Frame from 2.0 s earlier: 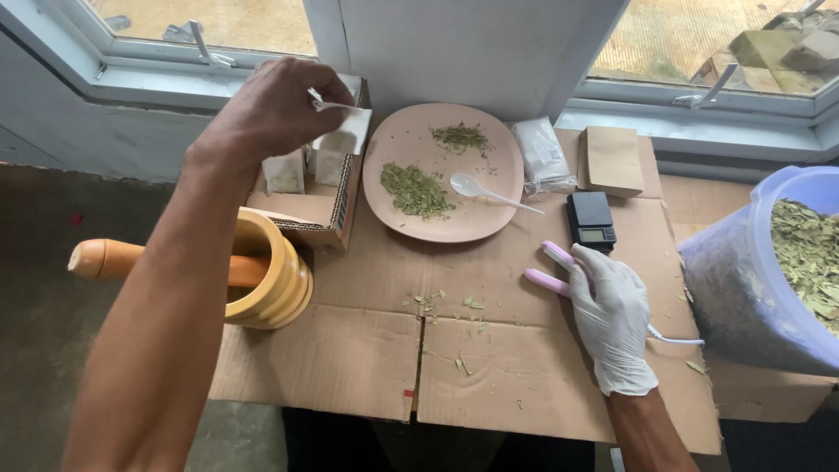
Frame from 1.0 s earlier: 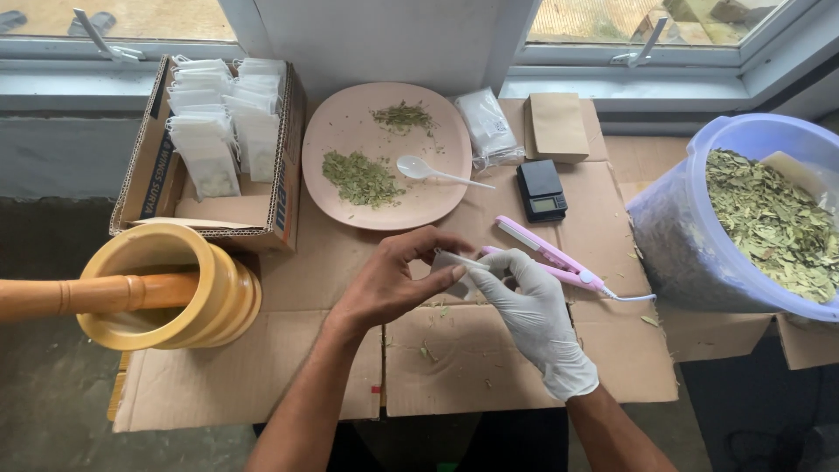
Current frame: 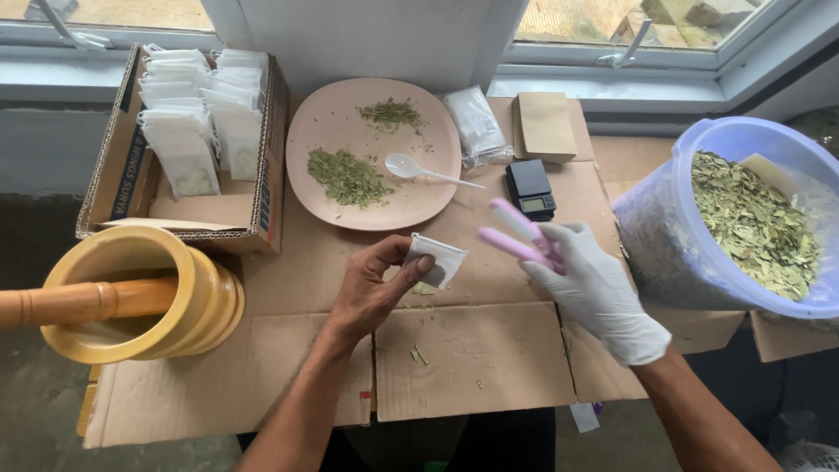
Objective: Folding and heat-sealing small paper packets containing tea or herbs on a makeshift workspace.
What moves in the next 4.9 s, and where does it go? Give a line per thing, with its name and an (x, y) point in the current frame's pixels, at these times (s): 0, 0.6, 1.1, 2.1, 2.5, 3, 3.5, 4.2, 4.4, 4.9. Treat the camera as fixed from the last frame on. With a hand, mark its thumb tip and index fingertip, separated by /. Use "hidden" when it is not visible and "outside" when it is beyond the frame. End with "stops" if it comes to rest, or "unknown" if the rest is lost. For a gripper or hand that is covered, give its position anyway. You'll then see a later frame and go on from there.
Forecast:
white filled tea bag: (437, 261) (444, 275) (446, 281) (445, 281) (444, 280) (444, 279) (444, 280) (428, 255) stops
pink heat-sealing iron: (535, 246) (488, 269) (487, 270) (484, 270) (484, 270) (484, 268) (484, 268) (533, 243) (539, 251) (536, 258)
right hand: (523, 272)/(536, 231) (480, 296)/(488, 252) (480, 288)/(489, 253) (482, 284)/(489, 257) (481, 283)/(487, 258) (481, 284)/(487, 258) (481, 285)/(487, 256) (527, 267)/(535, 219) (524, 273)/(533, 230) (522, 280)/(534, 237)

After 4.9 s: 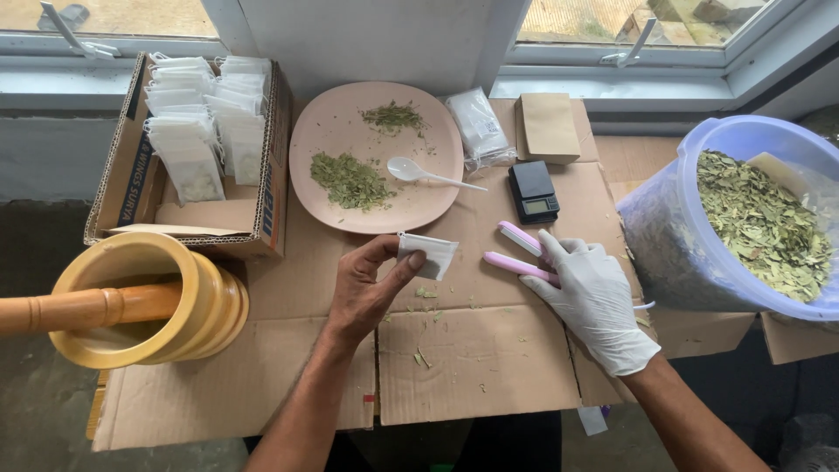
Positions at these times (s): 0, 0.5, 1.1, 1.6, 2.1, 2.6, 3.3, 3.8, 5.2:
white filled tea bag: (427, 256) (442, 266) (469, 275) (538, 274) (551, 285) (550, 284) (551, 281) (534, 283) (487, 268)
brown paper packet: (549, 125) (549, 125) (549, 125) (549, 125) (549, 125) (551, 120) (579, 94) (435, 247) (405, 294)
left hand: (421, 258)/(424, 248) (439, 269)/(439, 260) (483, 284)/(478, 273) (520, 141)/(534, 131) (549, 160)/(554, 132) (527, 133)/(522, 150) (564, 85)/(570, 81) (433, 224)/(439, 209) (415, 277)/(392, 255)
right hand: (526, 283)/(538, 239) (505, 277)/(508, 232) (498, 278)/(505, 258) (558, 275)/(565, 270) (571, 284)/(577, 294) (569, 284)/(573, 291) (569, 280)/(574, 290) (554, 282)/(560, 290) (501, 262)/(509, 261)

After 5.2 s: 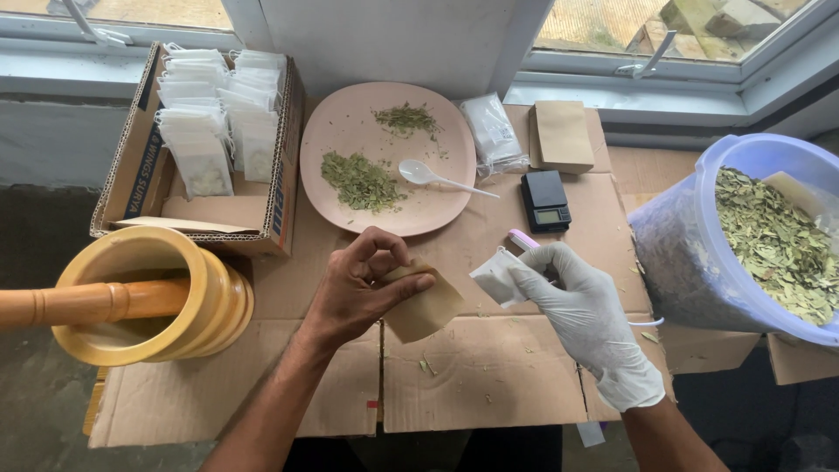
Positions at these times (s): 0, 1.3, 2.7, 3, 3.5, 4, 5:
white filled tea bag: (501, 277) (460, 279) hidden hidden hidden hidden hidden
brown paper packet: (419, 300) (441, 297) (475, 290) (466, 276) (456, 285) (456, 301) (457, 283)
left hand: (430, 283)/(408, 260) (446, 294)/(438, 254) (452, 286)/(456, 281) (478, 333)/(480, 233) (457, 323)/(469, 233) (473, 338)/(489, 249) (464, 307)/(475, 228)
right hand: (515, 271)/(523, 271) (472, 298)/(456, 286) (471, 284)/(475, 284) (484, 274)/(485, 266) (479, 282)/(487, 256) (465, 312)/(473, 298) (467, 285)/(479, 278)

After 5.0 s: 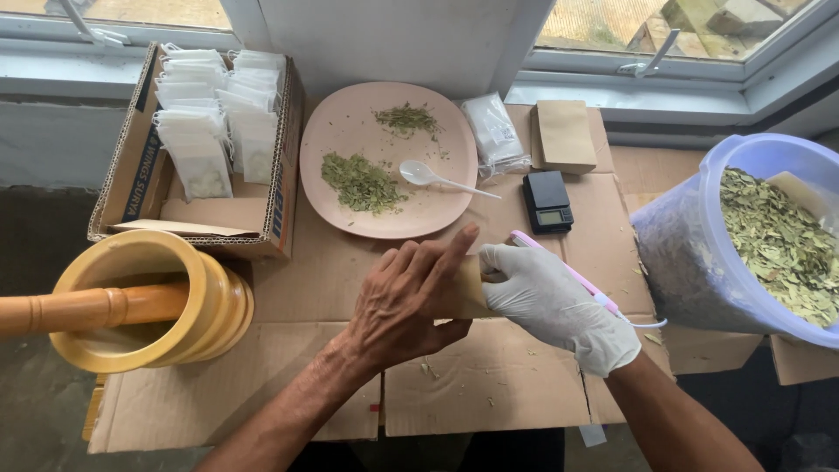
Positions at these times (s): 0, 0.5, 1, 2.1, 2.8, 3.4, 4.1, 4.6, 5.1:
white filled tea bag: hidden (481, 259) (526, 259) (488, 248) (478, 246) (482, 266) (474, 268) (464, 269) (462, 264)
brown paper packet: (459, 288) (451, 289) (452, 295) (451, 293) (449, 279) (437, 276) (434, 276) (436, 269) (433, 269)
left hand: (466, 312)/(477, 232) (466, 314)/(452, 244) (473, 323)/(449, 248) (478, 323)/(442, 226) (483, 309)/(426, 217) (473, 297)/(418, 220) (466, 290)/(421, 225) (439, 276)/(445, 230) (445, 276)/(443, 225)
right hand: (469, 289)/(480, 281) (471, 269)/(489, 265) (529, 253)/(529, 179) (491, 261)/(481, 200) (470, 263)/(495, 188) (465, 274)/(463, 257) (456, 293)/(455, 254) (441, 291)/(427, 258) (441, 281)/(439, 261)

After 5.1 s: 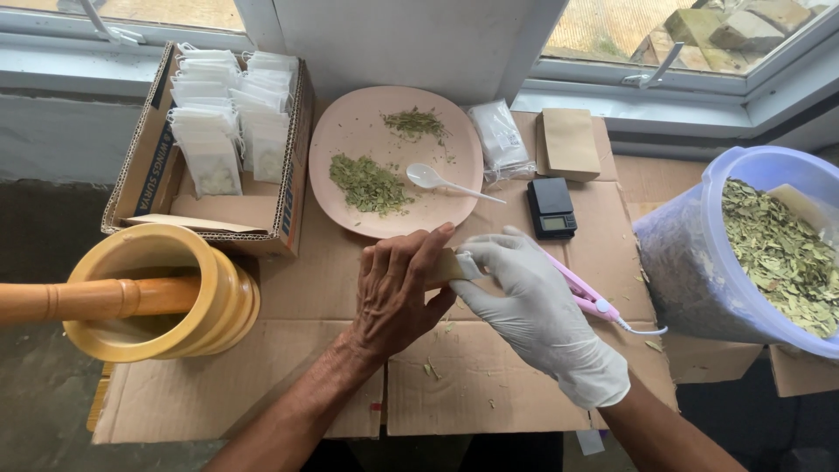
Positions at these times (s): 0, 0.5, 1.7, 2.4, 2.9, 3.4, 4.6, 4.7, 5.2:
brown paper packet: (439, 269) (435, 270) (429, 267) (440, 267) (452, 247) (445, 264) (444, 269) (441, 271) (435, 281)
left hand: (450, 277)/(451, 225) (451, 278)/(450, 230) (456, 274)/(435, 218) (422, 252)/(439, 240) (425, 264)/(437, 237) (446, 283)/(452, 263) (419, 258)/(436, 241) (420, 259)/(438, 244) (424, 260)/(443, 247)
right hand: (447, 281)/(446, 261) (447, 284)/(444, 282) (439, 280)/(435, 275) (458, 268)/(454, 250) (473, 247)/(469, 224) (474, 260)/(468, 243) (469, 275)/(466, 235) (468, 278)/(461, 244) (450, 294)/(446, 271)

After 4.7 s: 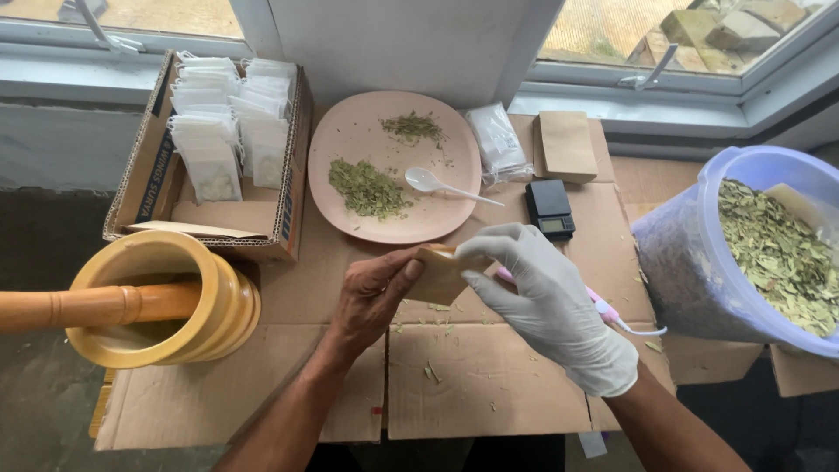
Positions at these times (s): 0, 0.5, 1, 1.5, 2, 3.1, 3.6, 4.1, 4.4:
brown paper packet: (440, 274) (434, 284) (446, 260) (439, 279) (448, 267) (461, 278) (446, 285) (431, 286) (434, 302)
left hand: (419, 263)/(437, 248) (423, 264)/(442, 251) (437, 298)/(426, 307) (435, 259)/(456, 286) (411, 246)/(440, 284) (433, 304)/(453, 267) (449, 284)/(448, 287) (412, 253)/(420, 248) (428, 256)/(433, 254)
right hand: (467, 281)/(459, 247) (449, 298)/(445, 274) (464, 261)/(461, 250) (452, 295)/(442, 264) (461, 282)/(466, 257) (483, 269)/(482, 242) (457, 266)/(464, 255) (469, 259)/(473, 269) (466, 270)/(472, 278)

